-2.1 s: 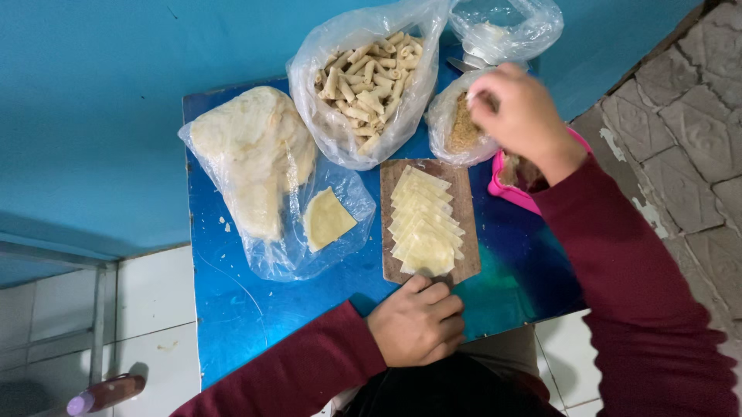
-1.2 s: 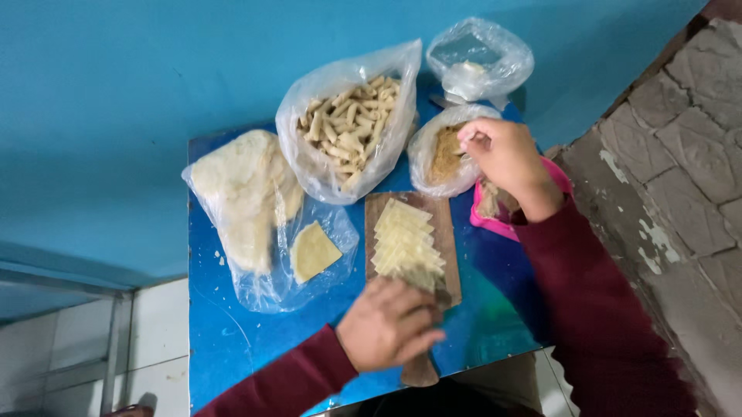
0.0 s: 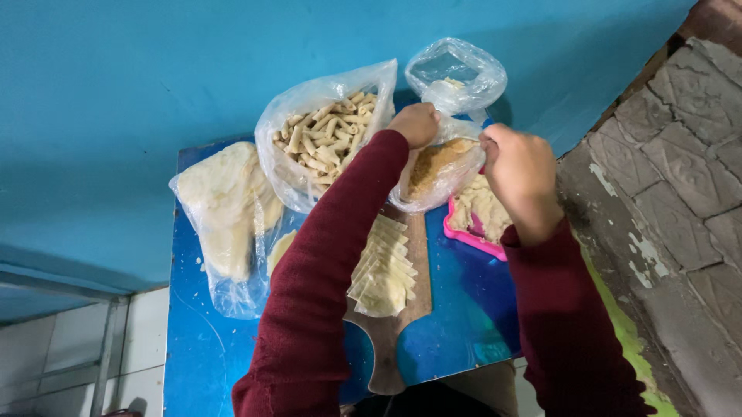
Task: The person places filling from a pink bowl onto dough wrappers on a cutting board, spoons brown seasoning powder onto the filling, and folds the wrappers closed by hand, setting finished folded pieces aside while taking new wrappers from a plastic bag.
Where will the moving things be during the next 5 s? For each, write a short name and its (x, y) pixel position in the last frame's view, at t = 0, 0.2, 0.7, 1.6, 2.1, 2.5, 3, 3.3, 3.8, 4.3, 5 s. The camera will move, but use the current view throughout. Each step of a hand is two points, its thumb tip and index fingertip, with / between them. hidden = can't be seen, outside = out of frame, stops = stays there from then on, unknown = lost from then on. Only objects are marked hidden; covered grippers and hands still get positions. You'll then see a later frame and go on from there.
white plastic spoon: (463, 145) (461, 141) (443, 152) (450, 159) (456, 156) (452, 162) (425, 266) (408, 277) (434, 190) (425, 178) (425, 178)
clear plastic bag of brown seasoning powder: (436, 164) (436, 165) (431, 162) (420, 164) stops
left hand: (457, 102)/(449, 107) (451, 90)/(445, 96) (429, 92)/(427, 86) (382, 410)/(413, 367) (393, 396)/(411, 351) (368, 296)/(359, 284) (376, 297)/(361, 288) (375, 291)/(366, 287) (373, 290)/(368, 284) (377, 299)/(371, 292) (378, 294)/(379, 285)
right hand: (486, 139)/(483, 141) (480, 138)/(478, 138) (459, 143)/(456, 140) (465, 139)/(458, 140) (475, 138)/(467, 138) (486, 141)/(477, 144) (463, 255)/(454, 253) (441, 292)/(432, 284) (460, 221)/(450, 207) (410, 280)/(425, 280) (411, 284)/(410, 276)

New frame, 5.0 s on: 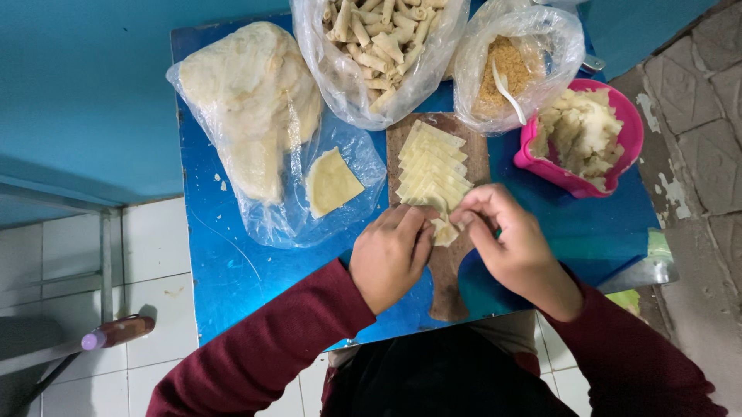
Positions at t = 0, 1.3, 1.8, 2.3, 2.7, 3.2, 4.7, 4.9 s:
thin pale yellow dough wrapper: (443, 228) (438, 229) (442, 228) (439, 231) (439, 234) (436, 228) (431, 210) (432, 210)
left hand: (430, 229)/(431, 219) (432, 233)/(429, 220) (431, 232)/(432, 217) (428, 233)/(424, 218) (429, 237)/(429, 229) (432, 253)/(426, 222) (424, 228)/(425, 216) (427, 224)/(425, 214)
right hand: (464, 219)/(464, 210) (443, 225)/(459, 217) (456, 228)/(468, 222) (455, 229)/(443, 216) (446, 231)/(450, 221) (452, 232)/(449, 225) (449, 215)/(444, 210) (444, 216)/(444, 210)

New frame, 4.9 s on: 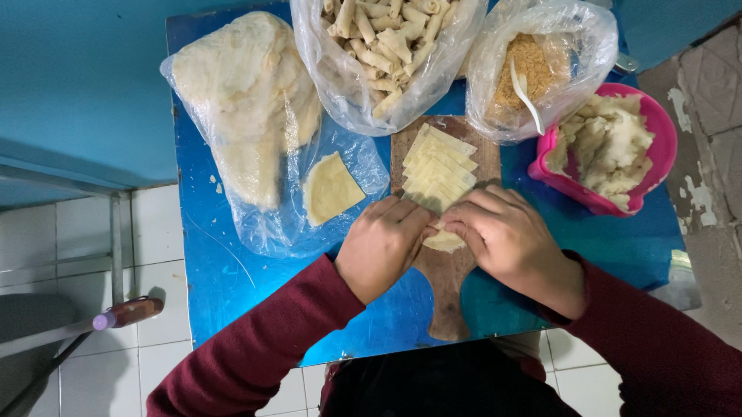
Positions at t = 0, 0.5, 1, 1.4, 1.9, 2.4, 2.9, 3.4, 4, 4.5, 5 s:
thin pale yellow dough wrapper: (437, 222) (435, 217) (430, 192) (457, 178) hidden hidden hidden hidden hidden hidden hidden
thin pale yellow dough wrapper: (445, 239) (445, 239) (445, 239) (445, 239) (445, 239) (445, 239) (445, 239) (434, 230) (460, 245) (452, 256) (450, 256)
left hand: (432, 234)/(430, 223) (430, 227)/(423, 215) (424, 218)/(414, 202) (425, 223)/(410, 208) (424, 219)/(413, 211) (424, 222)/(414, 207) (430, 218)/(415, 211) (412, 204)/(413, 184) (427, 246)/(441, 241) (440, 256)/(440, 245) (432, 259)/(436, 248)
right hand: (450, 227)/(450, 220) (443, 225)/(448, 214) (450, 217)/(437, 193) (467, 182)/(463, 165) (533, 50)/outside (522, 106)/(545, 99) (377, 36)/outside (438, 193)/(437, 179) (474, 211)/(474, 196) (483, 243)/(464, 235) (477, 256)/(450, 241)

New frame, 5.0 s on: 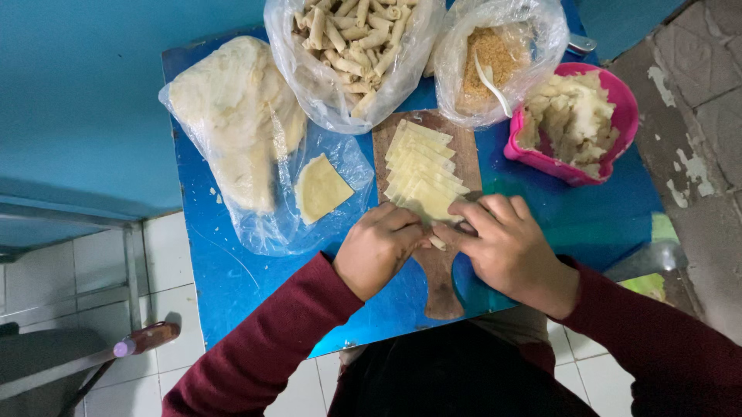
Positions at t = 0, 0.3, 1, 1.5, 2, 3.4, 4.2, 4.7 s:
right hand: (465, 239)/(438, 227) (470, 239)/(437, 225) (478, 239)/(453, 238) (477, 114)/(481, 106) (484, 166)/(497, 129) (543, 198)/(495, 209) (486, 239)/(452, 230) (482, 243)/(467, 235)

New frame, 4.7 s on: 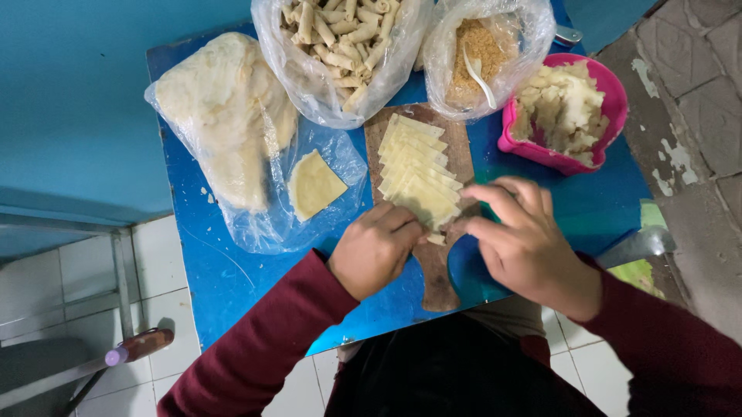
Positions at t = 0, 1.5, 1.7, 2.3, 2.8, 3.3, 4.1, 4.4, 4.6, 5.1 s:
thin pale yellow dough wrapper: (435, 236) (430, 237) (429, 235) (431, 225) (435, 220) (383, 54) hidden hidden hidden hidden
left hand: (415, 242)/(421, 234) (421, 243)/(419, 236) (420, 245)/(421, 237) (416, 232)/(419, 219) (415, 219)/(417, 214) (412, 217)/(415, 212) (408, 219)/(408, 216) (409, 219)/(409, 214) (408, 218)/(408, 217) (403, 213)/(403, 210)
right hand: (477, 235)/(461, 227) (441, 246)/(446, 219) (439, 242)/(438, 219) (457, 240)/(436, 202) (453, 228)/(442, 178) (414, 63)/outside (465, 206)/(440, 184) (462, 203)/(420, 174) (461, 210)/(436, 179) (485, 103)/(494, 77)

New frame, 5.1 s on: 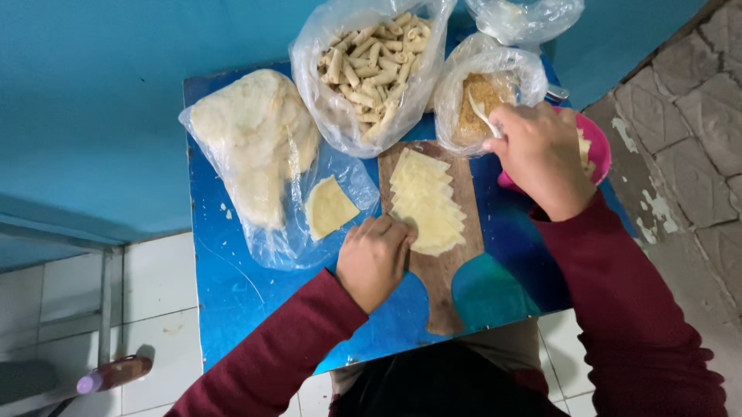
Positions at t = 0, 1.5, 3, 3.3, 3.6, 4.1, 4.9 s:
white plastic spoon: (482, 115) (502, 107) (457, 218) (444, 225) (458, 217) (509, 106) (503, 112)
left hand: (408, 239)/(408, 236) (408, 234)/(401, 232) (408, 236)/(396, 232) (408, 236)/(398, 233) (407, 235)/(401, 232) (415, 237)/(410, 232) (432, 234)/(437, 211)
right hand: (485, 144)/(493, 123) (521, 84)/(509, 90) (494, 212)/(480, 212) (474, 246)/(467, 236) (493, 223)/(480, 216) (507, 116)/(520, 80) (454, 245)/(462, 234)

